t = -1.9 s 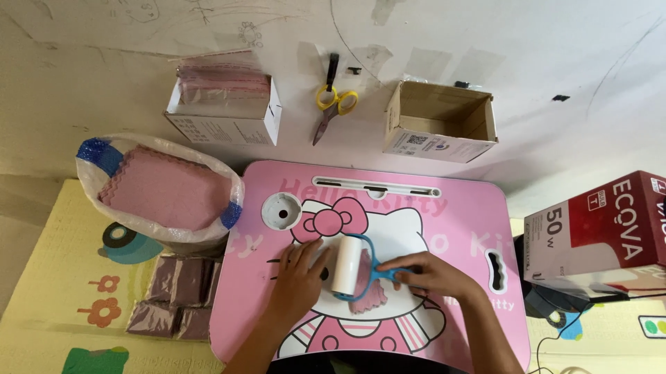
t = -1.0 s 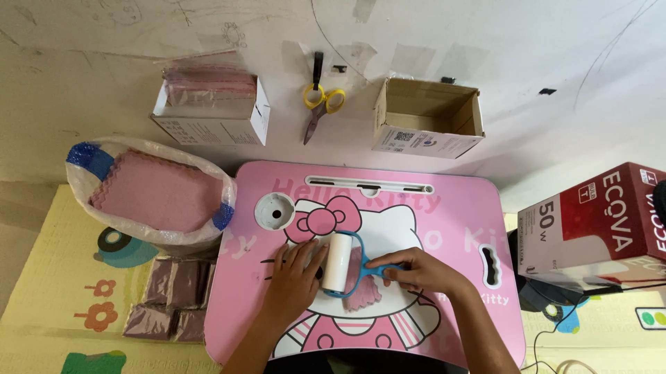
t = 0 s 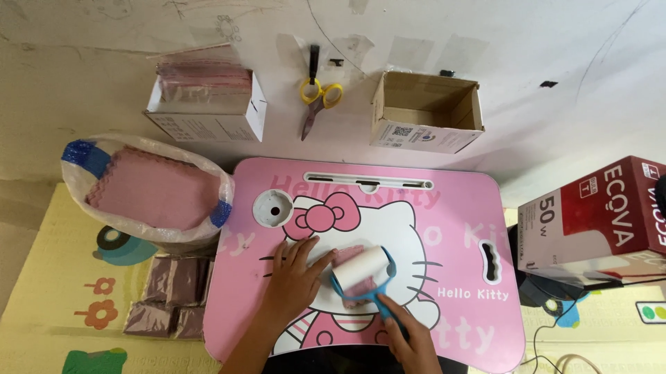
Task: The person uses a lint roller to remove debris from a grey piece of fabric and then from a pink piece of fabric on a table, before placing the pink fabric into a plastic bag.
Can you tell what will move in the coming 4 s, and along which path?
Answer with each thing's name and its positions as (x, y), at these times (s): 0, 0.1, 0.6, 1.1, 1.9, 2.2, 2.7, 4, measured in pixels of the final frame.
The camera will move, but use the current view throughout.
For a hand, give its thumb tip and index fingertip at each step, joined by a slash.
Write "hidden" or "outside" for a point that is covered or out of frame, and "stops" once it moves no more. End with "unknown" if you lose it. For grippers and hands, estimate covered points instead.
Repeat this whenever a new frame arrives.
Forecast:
blue-handled lint roller: (369, 286) (376, 302) (366, 280) (381, 317) (385, 310) (355, 274) (372, 277) (383, 282)
right hand: (388, 321)/(379, 298) (396, 338)/(387, 317) (382, 315)/(376, 292) (400, 351)/(393, 332) (404, 345)/(394, 325) (384, 292)/(366, 278) (402, 290)/(385, 279) (414, 301)/(397, 285)

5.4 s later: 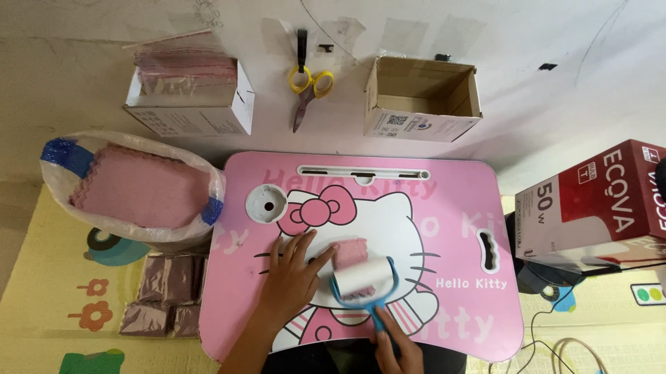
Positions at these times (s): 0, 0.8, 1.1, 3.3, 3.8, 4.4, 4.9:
blue-handled lint roller: (368, 296) (486, 138) (437, 57) (455, 88) stops
small clear plastic bag: hidden hidden hidden (196, 25) (378, 279) (366, 293) (341, 270)
left hand: (314, 273)/(333, 244) (318, 268)/(337, 240) (316, 251)/(336, 235) (163, 22)/outside (348, 249)/(349, 248) (346, 267)/(325, 231) (316, 264)/(319, 268)
right hand: (381, 335)/(377, 313) (500, 207)/(532, 173) (530, 97)/(498, 66) unknown

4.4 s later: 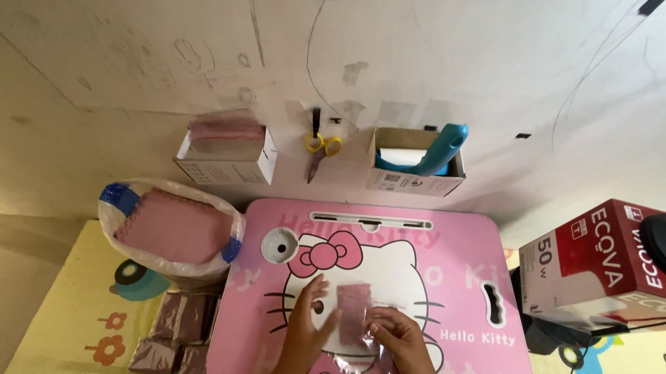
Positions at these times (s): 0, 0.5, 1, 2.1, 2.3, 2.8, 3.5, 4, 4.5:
folded pink scalloped fabric: (354, 313) (354, 313) (351, 327) (370, 295) (368, 299) (368, 297) (373, 306) (370, 314) (372, 319)
small clear plastic bag: (359, 341) (336, 315) (325, 316) (344, 341) (344, 341) (349, 337) (351, 325) (355, 327) (355, 330)
left hand: (340, 312)/(323, 276) (313, 307)/(315, 312) (306, 305)/(308, 308) (342, 319)/(342, 317) (343, 318)/(343, 316) (345, 314)/(347, 314) (347, 303)/(350, 303) stops
right hand: (372, 328)/(369, 314) (380, 297)/(372, 276) (366, 311)/(365, 299) (380, 285)/(381, 272) (377, 288)/(376, 275) (376, 285)/(374, 274) (372, 297)/(373, 282) (372, 303)/(367, 291) (370, 303)/(368, 295)

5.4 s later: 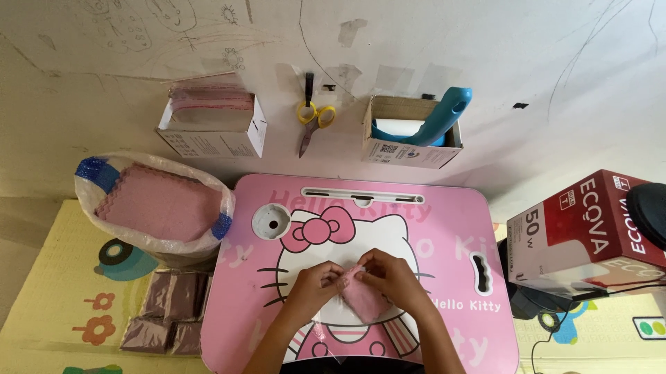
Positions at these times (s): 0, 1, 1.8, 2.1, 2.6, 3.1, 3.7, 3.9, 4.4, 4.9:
folded pink scalloped fabric: (364, 294) (355, 278) (348, 296) (347, 295) (350, 291) (351, 288) (351, 290) (354, 291) (353, 285) (356, 283)
small clear plastic bag: (352, 301) (353, 280) (348, 288) (348, 289) (350, 282) (351, 275) (352, 278) (355, 274) (355, 270) (358, 269)
left hand: (346, 284)/(346, 279) (334, 278)/(339, 255) (334, 282)/(333, 279) (333, 277)/(332, 252) (335, 274)/(314, 232) (337, 272)/(328, 242) (338, 269)/(313, 236) (345, 277)/(327, 241) (342, 273)/(329, 242) (332, 270)/(340, 264)
right hand: (362, 277)/(359, 271) (371, 283)/(369, 263) (365, 288)/(363, 285) (367, 284)/(361, 277) (373, 268)/(385, 234) (372, 272)/(380, 250) (370, 273)/(373, 250) (373, 267)/(385, 240) (377, 267)/(387, 238) (383, 265)/(370, 260)

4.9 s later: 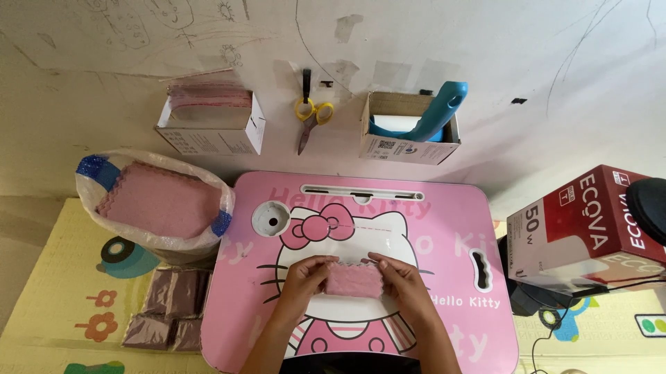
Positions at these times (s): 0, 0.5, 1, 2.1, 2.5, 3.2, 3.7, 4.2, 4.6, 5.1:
folded pink scalloped fabric: (354, 279) (358, 283) (356, 286) (356, 282) (351, 276) (352, 258) (342, 273) (300, 302) (181, 312) (147, 298)
small clear plastic bag: (356, 266) (358, 267) (356, 272) (356, 282) (350, 275) (351, 256) (342, 273) (300, 302) (181, 312) (147, 298)
left hand: (330, 267)/(339, 261) (329, 272)/(337, 263) (328, 274)/(335, 266) (334, 282)/(334, 269) (331, 278)/(328, 244) (347, 273)/(356, 265) (318, 280)/(325, 266) (270, 322)/(274, 316) (155, 349)/(165, 334) (145, 315)/(146, 314)
right hand: (381, 262)/(368, 257) (384, 269)/(373, 260) (381, 271)/(373, 259) (388, 268)/(381, 259) (371, 289)/(370, 257) (375, 277)/(377, 254) (362, 286)/(362, 263) (322, 302)/(313, 279) (318, 273)/(314, 255) (338, 258)/(339, 248)

